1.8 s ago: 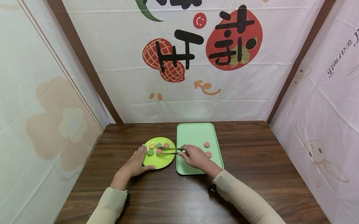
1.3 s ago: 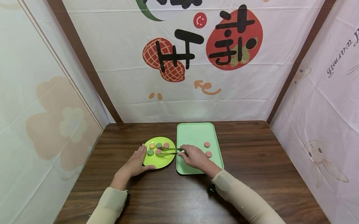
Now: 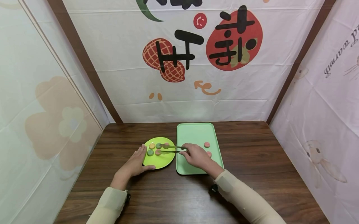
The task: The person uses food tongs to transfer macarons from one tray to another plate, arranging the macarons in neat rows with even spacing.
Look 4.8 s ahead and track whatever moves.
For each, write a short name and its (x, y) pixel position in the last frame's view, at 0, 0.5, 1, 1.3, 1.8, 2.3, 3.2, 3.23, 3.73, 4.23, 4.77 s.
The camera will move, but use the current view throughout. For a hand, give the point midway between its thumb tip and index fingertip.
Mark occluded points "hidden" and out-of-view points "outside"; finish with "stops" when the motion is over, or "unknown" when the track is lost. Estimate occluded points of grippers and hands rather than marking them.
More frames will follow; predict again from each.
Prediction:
metal food tongs: (174, 149) (179, 147) (186, 145) (190, 145) (196, 144) (204, 144) (215, 145) (215, 145) (220, 145) stops
right hand: (173, 152) (178, 149) (185, 147) (190, 147) (196, 147) (203, 147) (213, 148) (213, 148) (218, 149) stops

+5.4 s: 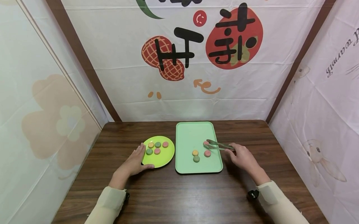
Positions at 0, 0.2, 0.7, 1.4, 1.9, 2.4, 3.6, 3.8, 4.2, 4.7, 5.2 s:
metal food tongs: (221, 146) (221, 146) (221, 146) (218, 145) (214, 145) (210, 145) (200, 146) (198, 146) (193, 146) (188, 147) (184, 148)
pink macaron: (206, 143) (206, 143) (205, 143) (203, 142) (199, 142) (195, 142) (184, 143) (182, 144) (177, 145) (173, 147) (170, 148)
right hand: (219, 149) (219, 149) (219, 149) (216, 149) (212, 148) (208, 148) (198, 148) (196, 149) (192, 148) (187, 148) (183, 149)

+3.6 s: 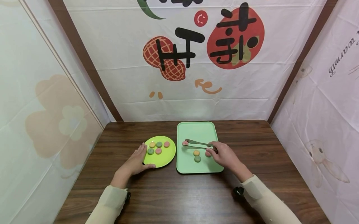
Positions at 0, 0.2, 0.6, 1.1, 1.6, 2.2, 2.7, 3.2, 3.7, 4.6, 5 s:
metal food tongs: (201, 146) (199, 146) (194, 146) (189, 147) (185, 148) (182, 149) (181, 149) (181, 149) (181, 149) (181, 149) (184, 147)
pink macaron: (185, 143) (183, 144) (179, 145) (174, 146) (171, 148) (168, 149) stops
right hand: (199, 148) (197, 149) (193, 148) (188, 148) (184, 149) (180, 150) (179, 150) (179, 150) (179, 150) (179, 149) (183, 148)

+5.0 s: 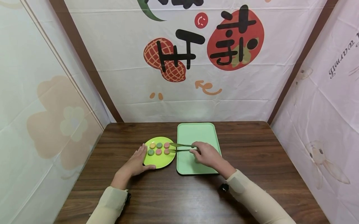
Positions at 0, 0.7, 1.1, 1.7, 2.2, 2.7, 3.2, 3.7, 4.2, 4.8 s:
metal food tongs: (184, 148) (195, 146) (200, 147) (205, 150) (207, 152) (210, 152) (213, 153) stops
right hand: (183, 149) (194, 148) (199, 149) (204, 152) (205, 153) (209, 154) (212, 156) stops

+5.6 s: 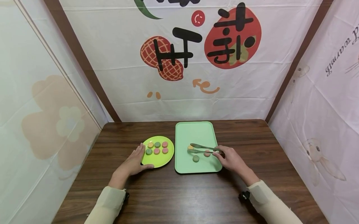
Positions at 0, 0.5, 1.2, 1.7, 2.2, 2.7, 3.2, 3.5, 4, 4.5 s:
metal food tongs: (206, 150) (201, 149) (194, 150) (187, 150) (181, 151) (175, 152) (170, 153) (166, 154) (164, 155) (162, 156)
yellow macaron: (191, 147) (186, 148) (179, 148) (172, 149) (166, 150) (161, 151) (155, 154) (151, 155) (149, 156) (148, 157)
right hand: (206, 153) (201, 152) (194, 152) (187, 152) (182, 153) (176, 154) (171, 156) (167, 157) (163, 157) (162, 157)

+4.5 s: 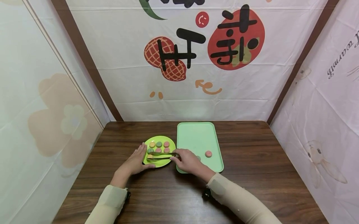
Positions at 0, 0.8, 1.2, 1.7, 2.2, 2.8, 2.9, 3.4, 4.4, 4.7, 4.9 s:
metal food tongs: (164, 156) (163, 156) (163, 157) (163, 156) (169, 153) (177, 150) (179, 150) (186, 148) (201, 149) (204, 149) (205, 150)
right hand: (164, 157) (162, 158) (162, 158) (163, 157) (167, 155) (178, 153) (179, 152) (187, 150) (201, 152) (204, 152) (206, 153)

